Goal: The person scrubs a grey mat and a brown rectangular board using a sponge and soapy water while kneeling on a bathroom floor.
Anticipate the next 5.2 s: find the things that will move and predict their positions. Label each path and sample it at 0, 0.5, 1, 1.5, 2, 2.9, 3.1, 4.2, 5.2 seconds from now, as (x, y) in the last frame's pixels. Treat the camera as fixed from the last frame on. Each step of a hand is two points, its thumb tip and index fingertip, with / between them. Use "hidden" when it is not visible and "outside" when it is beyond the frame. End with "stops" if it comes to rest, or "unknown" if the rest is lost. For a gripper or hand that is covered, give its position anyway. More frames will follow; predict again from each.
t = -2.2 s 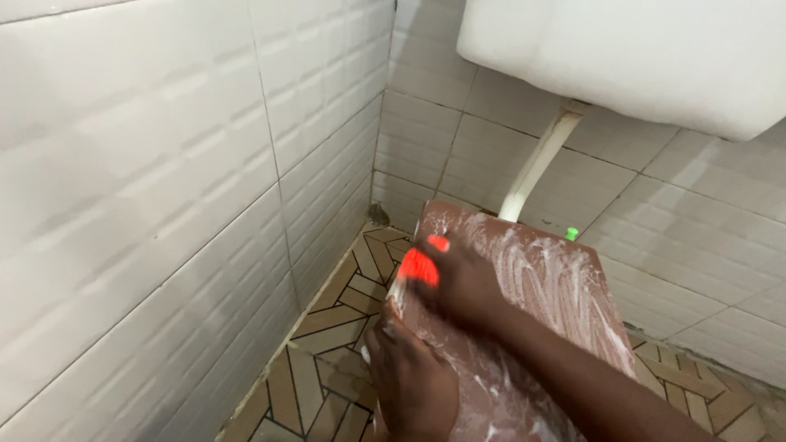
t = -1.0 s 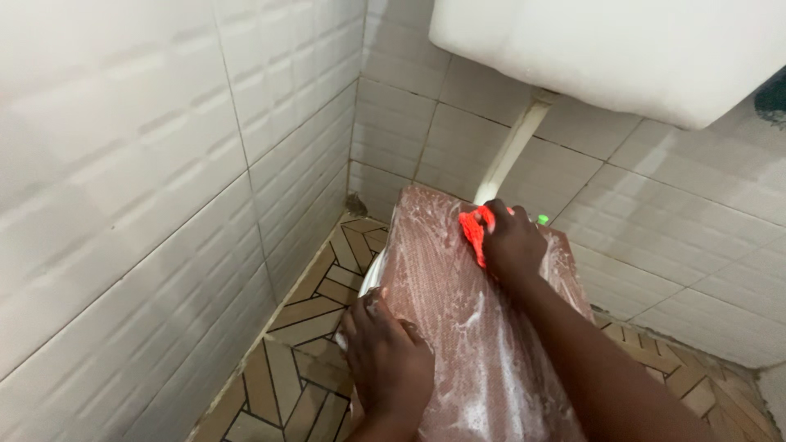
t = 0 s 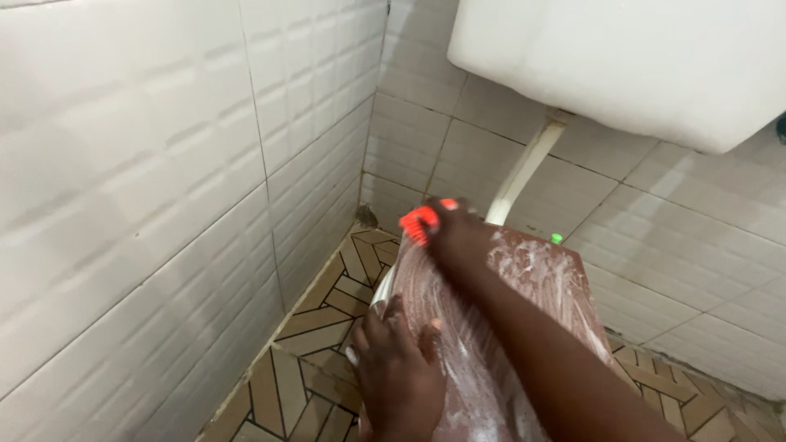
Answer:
red-orange mesh sponge: (425, 220) (493, 213) (587, 272) (536, 417) (488, 265) outside (442, 441) (482, 436) outside
grey mat with brown backing: (494, 338) (480, 340) (499, 342) (502, 357) (493, 354) (497, 363) (498, 359) (503, 365) (506, 363)
left hand: (431, 321)/(391, 296) (451, 338)/(405, 292) (447, 338)/(410, 293) (445, 337)/(410, 293) (370, 284)/(380, 312) (377, 260)/(375, 281) (407, 289)/(394, 309) (434, 349)/(419, 341) (470, 374)/(436, 317)
right hand: (419, 220)/(428, 200) (483, 219)/(496, 209) (589, 273)/(596, 267) outside/(514, 401) (466, 266)/(481, 242) outside/(349, 431) outside/(434, 415) outside/(479, 402) outside/(615, 427)

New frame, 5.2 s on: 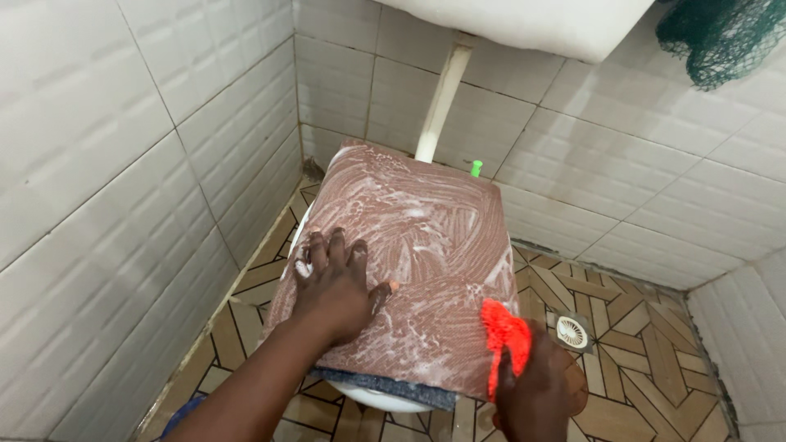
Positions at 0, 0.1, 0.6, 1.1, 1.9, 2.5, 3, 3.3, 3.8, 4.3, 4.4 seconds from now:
red-orange mesh sponge: (506, 339) (510, 340) (443, 321) (412, 320) (405, 311) (440, 294) (501, 322) (413, 327) (503, 325) (440, 332) (496, 334)
left hand: (387, 286)/(358, 241) (389, 285)/(358, 240) (388, 292)/(361, 247) (359, 279)/(360, 257) (358, 276)/(362, 252) (364, 280)/(365, 257) (363, 277)/(366, 254) (362, 280)/(366, 260) (369, 280)/(370, 256) (368, 286)/(364, 255) (371, 287)/(363, 259)
right hand: (493, 355)/(518, 317) (507, 348)/(534, 319) (444, 342)/(450, 294) (397, 340)/(412, 287) (400, 339)/(406, 300) (426, 312)/(436, 288) (488, 296)/(501, 281) (399, 351)/(409, 317) (497, 300)/(515, 285) (431, 347)/(439, 321) (482, 320)/(492, 297)

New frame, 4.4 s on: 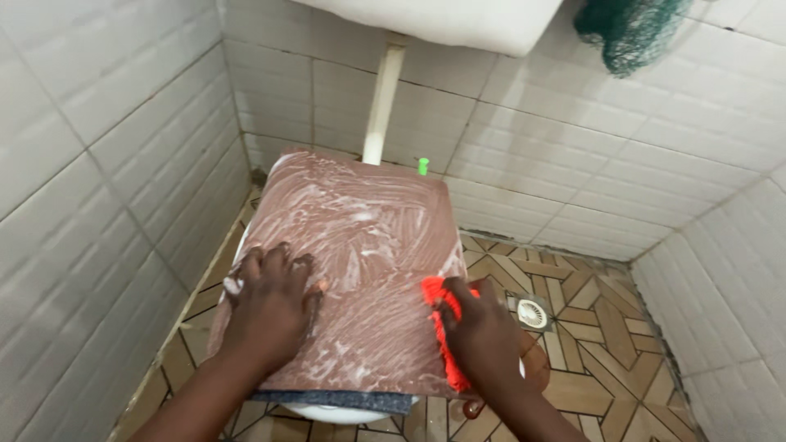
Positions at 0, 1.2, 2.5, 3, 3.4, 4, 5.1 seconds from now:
red-orange mesh sponge: (447, 322) (497, 309) (354, 313) (354, 318) (357, 308) (368, 317) (478, 271)
grey mat with brown backing: (346, 270) (356, 272) (317, 224) (309, 226) (308, 218) (279, 204) (336, 264)
left hand: (318, 292)/(308, 264) (325, 291)/(317, 263) (228, 201)/(281, 218) (234, 213)/(258, 222) (231, 208)/(256, 215) (172, 187)/(209, 181) (193, 264)/(147, 242)
right hand: (433, 310)/(441, 286) (501, 277)/(483, 280) (393, 314)/(416, 301) (407, 301)/(389, 316) (412, 294)/(392, 304) (425, 290)/(422, 291) (539, 222)/(520, 213)

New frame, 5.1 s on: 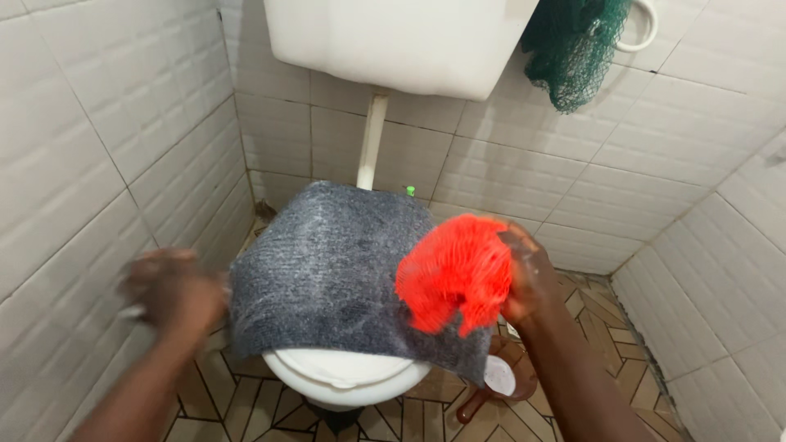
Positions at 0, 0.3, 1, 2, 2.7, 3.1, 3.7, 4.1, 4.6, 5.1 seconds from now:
red-orange mesh sponge: (457, 273) (394, 286) (381, 229) (356, 257) (357, 204) (380, 341) (414, 321) (420, 312) (444, 298) (370, 312)
grey mat with brown backing: (350, 276) (350, 276) (350, 276) (350, 276) (350, 276) (342, 277) (340, 275) (340, 268) (344, 311) (353, 306)
left hand: (221, 282)/(182, 266) (346, 318)/(317, 276) (346, 329)/(316, 282) (311, 276)/(297, 266) (313, 270)/(306, 264) (350, 358)/(328, 280) (359, 347)/(373, 319) (364, 328)/(370, 314) (399, 386)/(395, 376) (339, 313)/(321, 277)
right hand: (500, 229)/(487, 224) (431, 255)/(423, 242) (371, 236)/(387, 224) (347, 271)/(344, 257) (350, 211)/(353, 201) (374, 360)/(379, 340) (401, 303)/(411, 296) (410, 293)/(420, 289) (435, 270)/(442, 276) (368, 328)/(366, 310)

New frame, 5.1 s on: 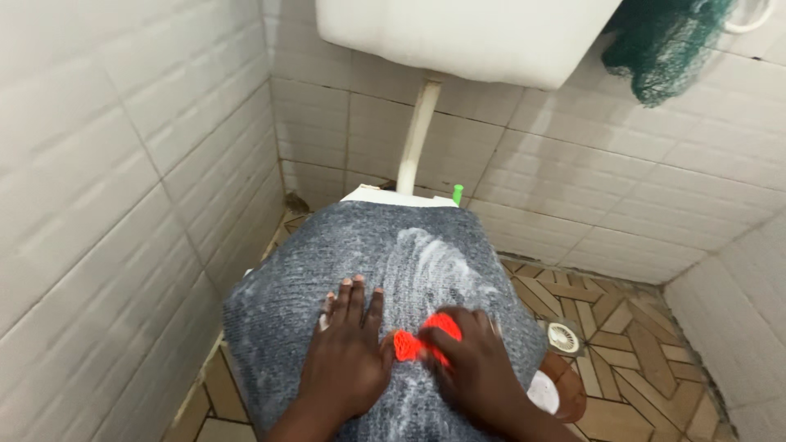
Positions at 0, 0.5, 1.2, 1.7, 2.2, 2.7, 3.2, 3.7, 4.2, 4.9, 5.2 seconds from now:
red-orange mesh sponge: (429, 339) (403, 200) (426, 216) (455, 338) (340, 254) (357, 291) (339, 233) (369, 303) (363, 232) (352, 194) (360, 261)
left hand: (393, 337)/(374, 290) (406, 331)/(384, 285) (400, 326)/(378, 282) (409, 310)/(384, 280) (348, 277)/(334, 226) (409, 330)/(394, 297) (381, 234)/(369, 211) (399, 312)/(395, 275) (399, 242)/(392, 212) (376, 195)/(362, 174) (384, 269)/(376, 236)
right hand: (426, 358)/(425, 336) (389, 207)/(390, 195) (418, 229)/(422, 213) (452, 335)/(471, 306) (456, 330)/(443, 330) (414, 392)/(432, 330) (408, 388)/(425, 328) (405, 392)/(423, 329) stops

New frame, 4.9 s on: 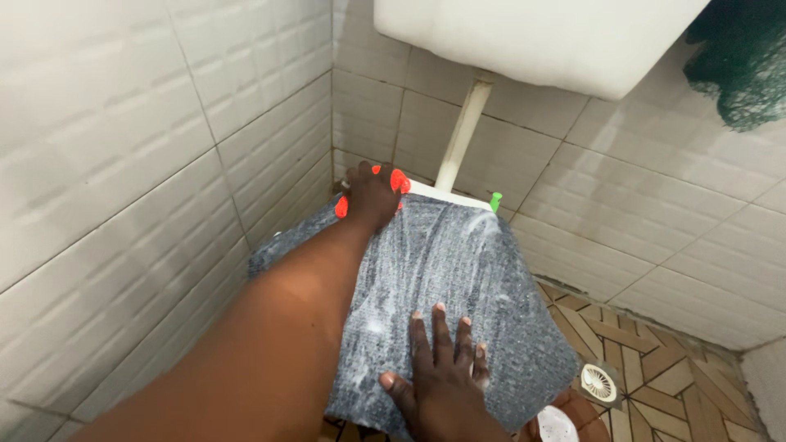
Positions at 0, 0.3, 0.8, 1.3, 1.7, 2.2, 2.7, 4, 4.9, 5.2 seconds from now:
red-orange mesh sponge: (378, 188) (372, 249) (342, 209) (331, 272) (338, 264) (344, 225) (344, 253) (352, 240) (372, 219) (372, 218)
left hand: (400, 191)/(390, 170) (394, 261)/(391, 228) (359, 213)/(349, 186) (350, 286)/(342, 254) (356, 270)/(345, 243) (367, 231)/(356, 205) (365, 258)/(355, 231) (381, 243)/(366, 216) (394, 212)/(382, 197) (396, 211)/(382, 197)
right hand: (386, 376)/(420, 321) (385, 369)/(420, 317) (377, 367)/(412, 316) (372, 373)/(410, 321) (384, 360)/(412, 311) (387, 351)/(412, 303) stops

